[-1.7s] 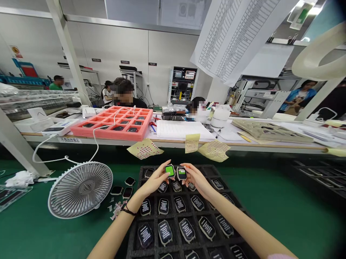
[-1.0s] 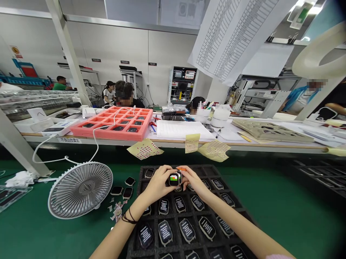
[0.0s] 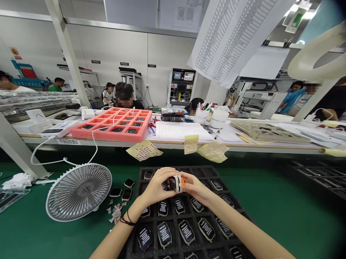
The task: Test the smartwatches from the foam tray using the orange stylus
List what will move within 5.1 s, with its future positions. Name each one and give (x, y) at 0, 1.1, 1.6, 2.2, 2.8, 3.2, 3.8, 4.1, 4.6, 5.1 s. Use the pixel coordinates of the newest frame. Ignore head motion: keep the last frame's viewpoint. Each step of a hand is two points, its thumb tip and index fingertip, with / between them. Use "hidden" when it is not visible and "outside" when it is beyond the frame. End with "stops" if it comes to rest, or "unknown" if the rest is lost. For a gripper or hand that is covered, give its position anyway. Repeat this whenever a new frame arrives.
orange stylus: (183, 182) (207, 169) (206, 173) (208, 175) (205, 178) (211, 184) (190, 180) (193, 180) (194, 179) (195, 178)
silver-cased smartwatch: (173, 183) (172, 180) (172, 180) (173, 181) (173, 182) (174, 184) (170, 184) (171, 183) (170, 172) (169, 174)
left hand: (178, 191)/(180, 176) (176, 188)/(177, 172) (177, 188)/(176, 171) (178, 189)/(178, 172) (177, 189)/(178, 172) (179, 191)/(179, 173) (182, 192)/(181, 175) (182, 192)/(181, 174) (175, 180)/(171, 165) (170, 171)/(170, 166)
right hand: (180, 185)/(174, 176) (202, 165)/(188, 166) (204, 169)/(193, 178) (201, 173)/(191, 183) (197, 175)/(189, 185) (201, 177)/(191, 182) (178, 182)/(188, 182) (181, 181)/(192, 182) (186, 179)/(193, 182) (184, 174)/(191, 179)

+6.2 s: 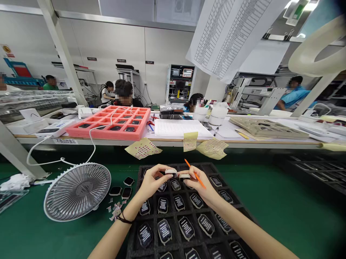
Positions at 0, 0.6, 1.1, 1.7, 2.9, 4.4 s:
orange stylus: (195, 174) (191, 161) (189, 167) (182, 173) (179, 179) (206, 159)
silver-cased smartwatch: (184, 177) (187, 166) hidden hidden (186, 171) hidden
silver-cased smartwatch: (162, 187) (162, 187) (162, 187) (162, 187) (164, 185) (170, 157)
silver-cased smartwatch: (175, 185) (175, 185) (175, 185) (175, 185) (175, 185) (197, 161)
left hand: (172, 175)/(172, 171) (172, 167)/(172, 164) (169, 167)/(170, 168) (162, 181)/(161, 182) (158, 192)/(163, 181) (172, 163)/(166, 154)
right hand: (184, 181)/(195, 178) (185, 165)/(189, 165) (184, 170)/(186, 172) (179, 177)/(176, 175) (174, 179)/(169, 182) (196, 166)/(194, 155)

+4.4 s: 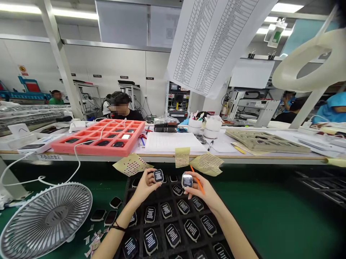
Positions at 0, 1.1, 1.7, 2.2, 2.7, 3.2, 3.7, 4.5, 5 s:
orange stylus: (197, 180) (199, 180) (187, 179) (184, 184) stops
silver-cased smartwatch: (158, 176) (163, 183) stops
silver-cased smartwatch: (187, 181) (189, 183) (178, 181) (175, 188) (173, 189) (174, 189) (175, 189) (174, 185) (176, 188)
left hand: (161, 183)/(155, 172) (162, 180)/(164, 176) stops
right hand: (186, 189)/(185, 174) (191, 179)/(187, 176) (178, 183)/(178, 174) (176, 185)/(173, 182) (174, 187)/(171, 183) (176, 185)/(173, 183) (177, 184)/(173, 183) (173, 189)/(173, 179) (175, 186)/(174, 182)

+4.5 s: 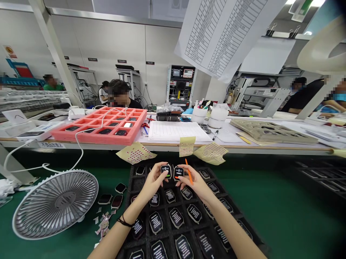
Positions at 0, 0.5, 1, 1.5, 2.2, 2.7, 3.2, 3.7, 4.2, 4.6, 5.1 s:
left hand: (167, 171)/(167, 164) (165, 169)/(168, 166) (167, 171)/(170, 166) (168, 172)/(169, 166) (171, 175)/(171, 168) (169, 172)/(168, 170) (171, 176)/(172, 168) (168, 172)/(171, 167) (171, 178)/(171, 164) (174, 181)/(172, 165) (169, 170)/(168, 172)
right hand: (178, 177)/(178, 167) (180, 174)/(179, 170) (182, 172)/(179, 169) (180, 175)/(179, 169) (183, 170)/(180, 171) (176, 181)/(176, 170) (180, 173)/(179, 172) (180, 173)/(179, 171) (180, 174)/(180, 169) (182, 171)/(182, 170) (176, 181)/(179, 173)

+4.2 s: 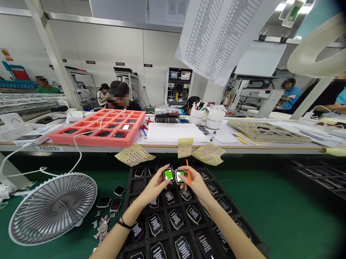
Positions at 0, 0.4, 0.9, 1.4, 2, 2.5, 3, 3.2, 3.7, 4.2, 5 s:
orange stylus: (189, 173) (190, 172) (186, 174) (187, 174) (189, 173) (186, 174) (182, 176) (181, 182) (182, 184) (200, 171) (203, 182)
silver-cased smartwatch: (169, 175) (168, 175) (162, 179) (165, 174) (166, 173) (169, 180) (167, 183) (170, 185) (170, 187) (168, 182) (169, 183)
silver-cased smartwatch: (180, 176) (183, 177) (179, 180) (180, 176) (180, 175) (177, 180) (173, 181) (176, 184) (176, 185) (174, 180) (175, 182)
left hand: (170, 179)/(170, 165) (173, 182)/(171, 166) (168, 172)/(167, 174) (170, 179)/(168, 165) (166, 175)/(166, 162) (173, 188)/(174, 170) (171, 189)/(174, 176) (174, 191)/(177, 176) (173, 192)/(178, 177) (172, 188)/(175, 172) (173, 189)/(175, 173)
right hand: (178, 175)/(179, 170) (180, 172)/(180, 171) (175, 182)/(177, 174) (179, 175)/(178, 170) (182, 172)/(180, 169) (179, 173)/(177, 172) (174, 182)/(172, 170) (176, 183)/(170, 176) (173, 189)/(170, 178) (200, 169)/(187, 163) (204, 178)/(191, 183)

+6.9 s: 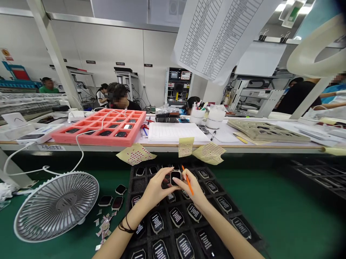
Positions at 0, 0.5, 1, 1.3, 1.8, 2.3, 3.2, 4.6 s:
orange stylus: (188, 180) (189, 180) (192, 179) (192, 179) (198, 167) (202, 164) (201, 173) hidden
silver-cased smartwatch: (168, 181) (169, 179) (168, 171) (168, 171) (169, 174) (188, 162) hidden hidden
silver-cased smartwatch: (176, 178) (177, 178) (180, 176) (180, 176) (192, 174) (196, 163) hidden hidden
silver-cased smartwatch: (193, 176) (193, 176) (193, 176) (193, 176) (193, 176) (193, 176) (193, 176) (185, 172)
left hand: (177, 187)/(176, 170) (178, 187)/(177, 170) (170, 177)/(166, 166) (169, 177)/(167, 165) (170, 180)/(172, 168) (189, 168)/(189, 161) (183, 176)/(176, 175) (178, 176)/(176, 179)
right hand: (175, 179)/(186, 181) (176, 179)/(187, 181) (183, 174)/(188, 180) (183, 173)/(188, 180) (188, 166)/(196, 171) (197, 157)/(198, 161) (195, 171)/(196, 175) (183, 168)/(181, 165)

